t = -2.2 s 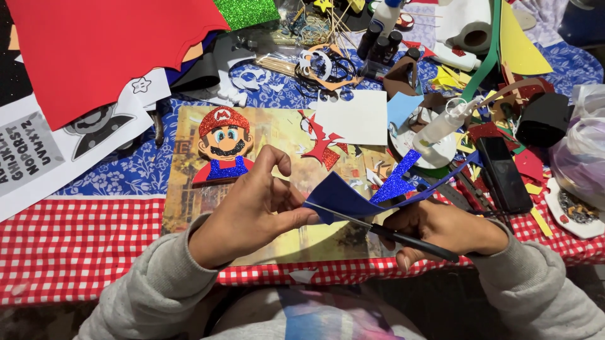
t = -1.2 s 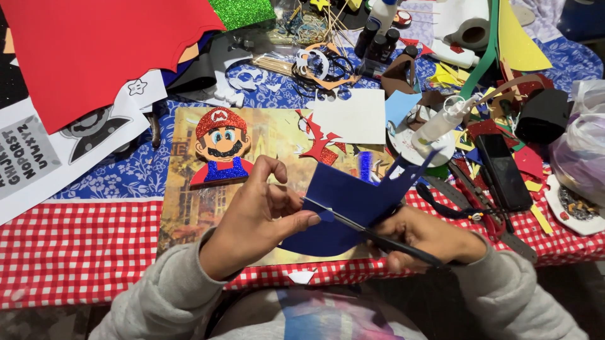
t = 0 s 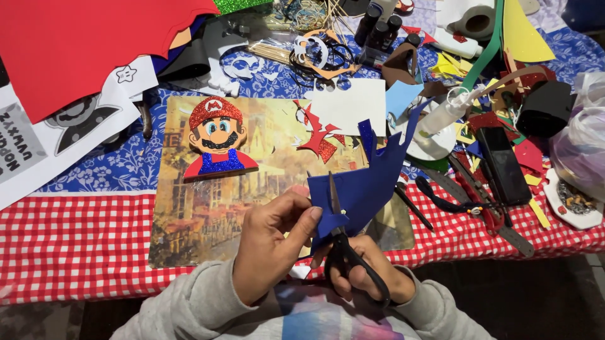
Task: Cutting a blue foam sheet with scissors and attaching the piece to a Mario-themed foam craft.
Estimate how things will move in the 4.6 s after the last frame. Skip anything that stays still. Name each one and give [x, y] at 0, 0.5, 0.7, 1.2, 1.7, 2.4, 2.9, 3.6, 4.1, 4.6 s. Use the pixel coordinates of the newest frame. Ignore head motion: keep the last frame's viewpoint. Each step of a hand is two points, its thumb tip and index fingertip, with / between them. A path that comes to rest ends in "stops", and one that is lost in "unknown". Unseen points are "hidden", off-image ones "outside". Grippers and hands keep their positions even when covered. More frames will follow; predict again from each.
black-handled scissors: [344, 244] [341, 245] [338, 245] [335, 243] [331, 243] [333, 248] [347, 243] [354, 240] [345, 242] [345, 237]
blue glitter foam sheet: [361, 192] [362, 191] [360, 190] [358, 189] [355, 185] [354, 185] [339, 165] [332, 156] [326, 152] [328, 162]
left hand: [317, 213]/[316, 219] [317, 212]/[312, 219] [315, 212]/[313, 220] [314, 213]/[312, 222] [313, 211]/[309, 220] [304, 200]/[303, 208] [299, 209]/[296, 213] [313, 204]/[311, 195] [315, 205]/[311, 192] [325, 209]/[320, 195]
right hand: [359, 272]/[317, 266] [352, 274]/[318, 266] [348, 273]/[319, 267] [335, 270]/[321, 265] [325, 274]/[323, 264] [348, 281]/[317, 268] [350, 270]/[332, 254] [372, 266]/[331, 256] [347, 274]/[327, 257] [361, 265]/[322, 258]

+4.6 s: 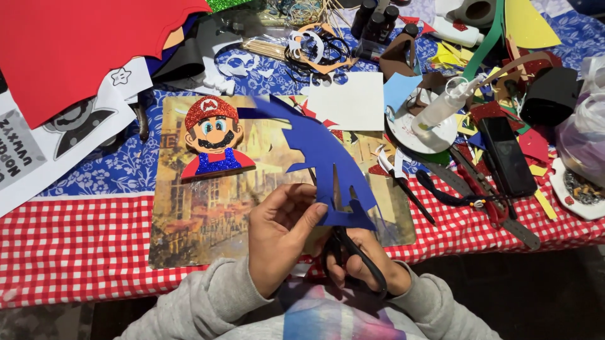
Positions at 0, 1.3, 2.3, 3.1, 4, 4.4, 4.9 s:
black-handled scissors: [342, 236] [341, 235] [343, 244] [403, 271] [369, 255] [363, 261] [361, 262]
blue glitter foam sheet: [323, 161] [330, 159] [330, 164] [303, 168] [333, 177] [333, 176] [338, 176]
left hand: [321, 208]/[315, 194] [321, 211]/[313, 195] [318, 216]/[311, 199] [283, 211]/[273, 159] [300, 225]/[315, 194] [300, 228]/[309, 187] [299, 226]/[309, 185]
right hand: [357, 265]/[320, 256] [354, 265]/[334, 270] [343, 271]/[325, 260] [437, 298]/[405, 303] [397, 283]/[362, 276] [381, 287]/[359, 289] [370, 293]/[358, 286]

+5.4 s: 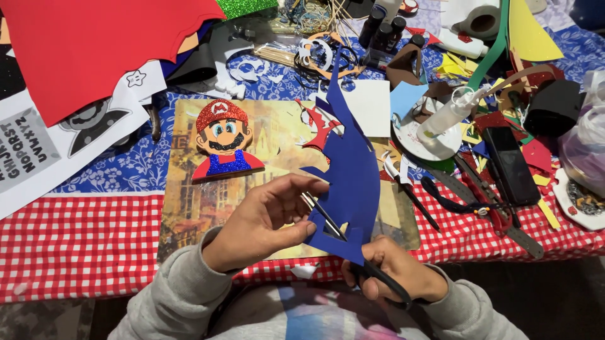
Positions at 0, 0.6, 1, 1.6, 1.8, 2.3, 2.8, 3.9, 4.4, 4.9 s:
black-handled scissors: [364, 263] [361, 247] [355, 240] [354, 239] [358, 234] [425, 253] [553, 251] [344, 234] stops
blue glitter foam sheet: [348, 170] [324, 174] [324, 180] [330, 185] [334, 187] [308, 244] stops
small blue foam cutout: hidden [298, 212] [299, 220] [297, 224] [295, 220] [290, 197] [305, 204] [310, 198] stops
left hand: [312, 229]/[323, 190] [296, 197]/[297, 188] [301, 201]/[303, 200] [303, 204]/[310, 202] [299, 201]/[301, 202] [297, 196]/[300, 180] [307, 212]/[318, 202] [319, 202]/[306, 187] stops
right hand: [369, 291]/[355, 285] [387, 283]/[353, 271] [368, 273]/[349, 257] [358, 278]/[353, 257] [358, 269]/[356, 253] [476, 285]/[405, 279] [550, 285]/[512, 302] [351, 267]/[334, 251] [347, 263]/[331, 249] [352, 263]/[331, 249]

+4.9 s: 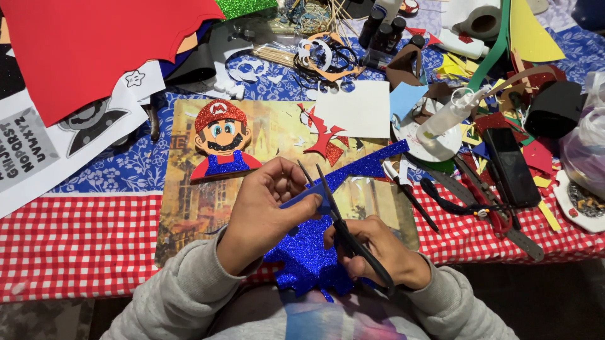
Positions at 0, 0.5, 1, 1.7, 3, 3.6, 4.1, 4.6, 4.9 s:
black-handled scissors: [344, 233] [343, 231] [344, 234] [341, 236] [383, 226] [355, 268] [425, 86] [321, 4] [312, 15]
blue glitter foam sheet: [308, 244] [308, 244] [308, 244] [308, 244] [308, 244] [311, 246] [372, 93] [293, 29] [293, 18]
small blue foam cutout: [310, 198] [308, 198] [316, 207] [322, 207] [272, 183] [280, 216] [217, 174] [203, 190] [201, 187]
left hand: [318, 202]/[305, 183] [317, 203]/[302, 183] [321, 209]/[306, 194] [323, 209]/[307, 196] [270, 183]/[267, 170] [282, 219]/[273, 203] [225, 175]/[213, 176] [201, 191]/[207, 194] [186, 181]/[209, 181]
right hand: [353, 263]/[331, 249] [346, 265]/[334, 249] [353, 269]/[329, 252] [347, 268]/[321, 251] [365, 235]/[376, 210] [378, 276]/[361, 243] [425, 87]/[442, 59] [311, 15]/outside [313, 18]/outside

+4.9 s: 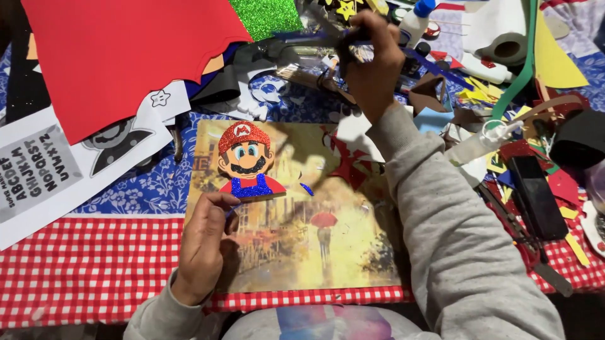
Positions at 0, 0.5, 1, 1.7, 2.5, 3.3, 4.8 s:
black-handled scissors: [345, 42] [357, 99] [392, 168] [391, 175] stops
blue glitter foam sheet: [326, 45] [324, 94] stops
small blue foam cutout: [228, 212] [255, 220] [283, 223] [304, 199] [274, 184] [269, 176] [309, 220]
left hand: [214, 208]/[235, 205] [262, 231]/[258, 213] [288, 236]/[285, 196] [311, 211]/[306, 174] [282, 184]/[267, 157] [279, 180]/[265, 151] [311, 237]/[302, 215]
right hand: [341, 41]/[354, 20] [353, 130]/[367, 98] [406, 183]/[414, 164] [317, 195]/[315, 190] [317, 264]/[313, 256] [334, 326]/[335, 320] [310, 214]/[305, 211]

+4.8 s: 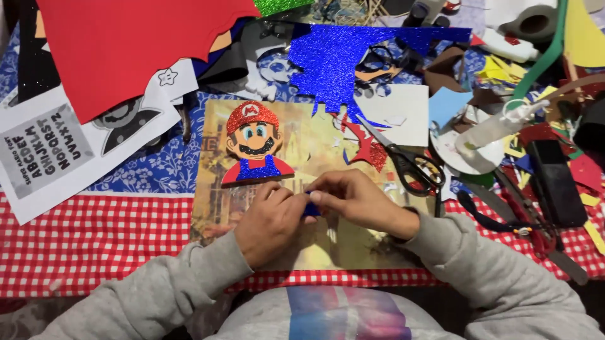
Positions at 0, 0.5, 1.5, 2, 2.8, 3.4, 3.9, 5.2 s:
small blue foam cutout: [311, 205] [309, 198] [347, 170] stops
foam Mario figure: [254, 144] [254, 144] [304, 202] [320, 206] [319, 195] stops
left hand: [314, 222]/[305, 200] [311, 222]/[307, 196] [291, 240]/[288, 223] [305, 253]/[309, 233] [307, 247]/[312, 230] [311, 242]/[308, 226] [310, 243]/[304, 228] [309, 244]/[304, 230]
right hand: [314, 199]/[309, 196] [319, 200]/[313, 191] [331, 243]/[331, 227] [327, 257]/[324, 237] [330, 246]/[334, 227] [328, 245]/[333, 228] [328, 250]/[325, 227] [326, 250]/[329, 232]

